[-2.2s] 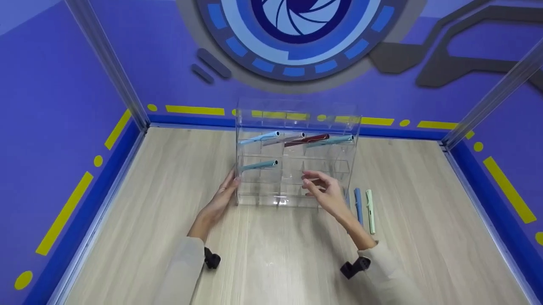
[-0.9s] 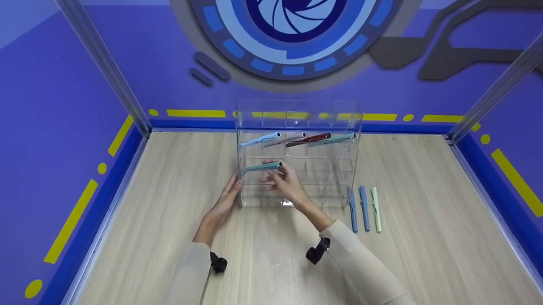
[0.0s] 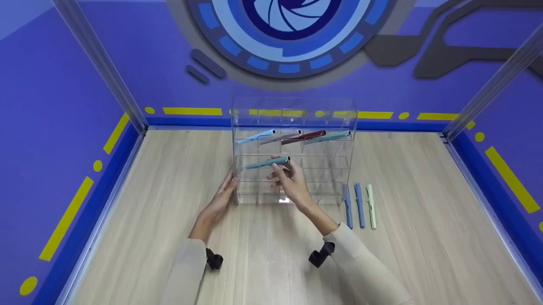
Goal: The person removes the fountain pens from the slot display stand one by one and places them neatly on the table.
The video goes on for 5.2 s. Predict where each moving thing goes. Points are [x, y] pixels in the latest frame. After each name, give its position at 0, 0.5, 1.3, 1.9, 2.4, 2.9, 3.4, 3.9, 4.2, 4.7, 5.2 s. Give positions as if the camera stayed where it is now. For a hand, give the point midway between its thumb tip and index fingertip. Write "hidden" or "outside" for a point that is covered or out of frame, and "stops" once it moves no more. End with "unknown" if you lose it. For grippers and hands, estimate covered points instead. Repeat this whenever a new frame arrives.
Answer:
teal fountain pen: [269, 163] [278, 162] [298, 177] [310, 184] [323, 187] [336, 191] [350, 196] [357, 201] [370, 203] [383, 209] [388, 209]
right hand: [276, 165] [286, 164] [305, 168] [312, 175] [323, 178] [340, 180] [353, 185] [360, 191] [373, 194] [385, 201] [389, 201]

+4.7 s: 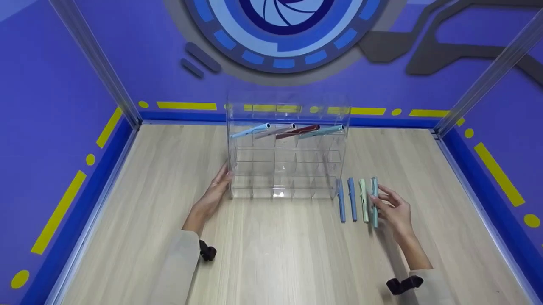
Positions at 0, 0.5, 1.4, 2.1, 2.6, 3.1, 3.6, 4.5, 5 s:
right hand: [377, 195] [381, 195] [378, 194] [377, 194] [379, 190] [366, 178] [353, 160] [335, 131] [331, 132]

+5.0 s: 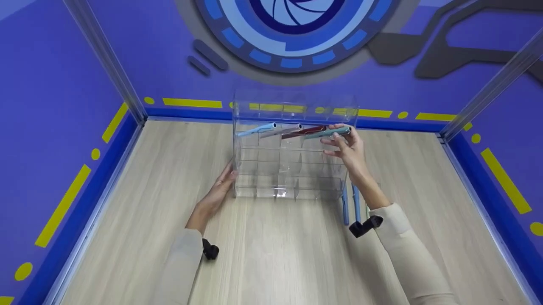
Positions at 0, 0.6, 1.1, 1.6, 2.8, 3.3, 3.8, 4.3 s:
teal fountain pen: [328, 133] [342, 133] [354, 135] [363, 143] [379, 166] [380, 168] [383, 177] [396, 192]
right hand: [337, 134] [350, 134] [367, 135] [375, 139] [387, 156] [386, 158] [390, 167] [402, 182]

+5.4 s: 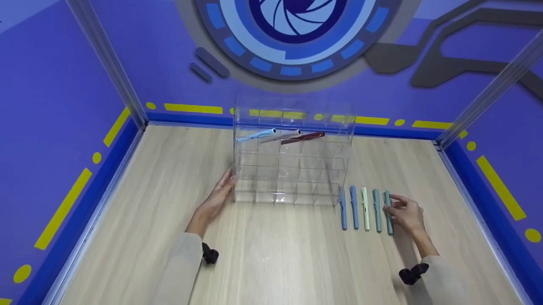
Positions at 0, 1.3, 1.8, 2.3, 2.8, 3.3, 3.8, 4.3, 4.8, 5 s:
dark red fountain pen: [303, 138] [303, 138] [303, 138] [303, 138] [303, 138] [303, 138] [321, 134] [342, 142] [357, 152] [361, 156]
right hand: [390, 205] [398, 195] [370, 176] [343, 158] [324, 142] [313, 139] [332, 135] [352, 139] [365, 147] [370, 150]

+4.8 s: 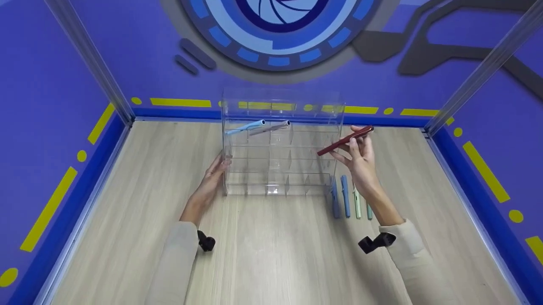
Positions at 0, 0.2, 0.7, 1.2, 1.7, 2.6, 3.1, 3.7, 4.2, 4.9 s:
dark red fountain pen: [346, 141] [351, 145] [360, 152] [372, 163] [387, 171] [396, 191] [395, 201] [393, 202] [391, 201] [389, 199]
right hand: [354, 136] [359, 138] [368, 146] [378, 156] [391, 166] [399, 188] [397, 197] [396, 200] [393, 199] [387, 184]

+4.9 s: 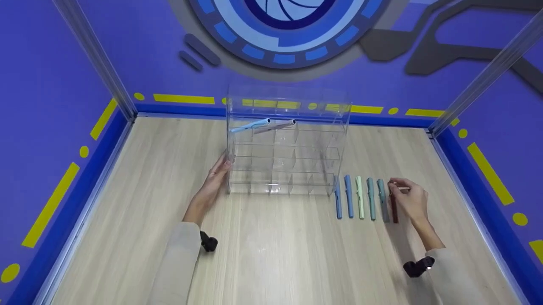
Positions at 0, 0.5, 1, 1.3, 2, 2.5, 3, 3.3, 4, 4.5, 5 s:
pale lilac fountain pen: [275, 127] [275, 127] [275, 127] [275, 127] [275, 127] [285, 125] [309, 126] [320, 130] [336, 138] [343, 145] [349, 154]
right hand: [392, 185] [354, 158] [322, 142] [308, 133] [285, 128] [295, 124] [320, 125] [330, 128] [343, 132] [347, 136] [352, 146]

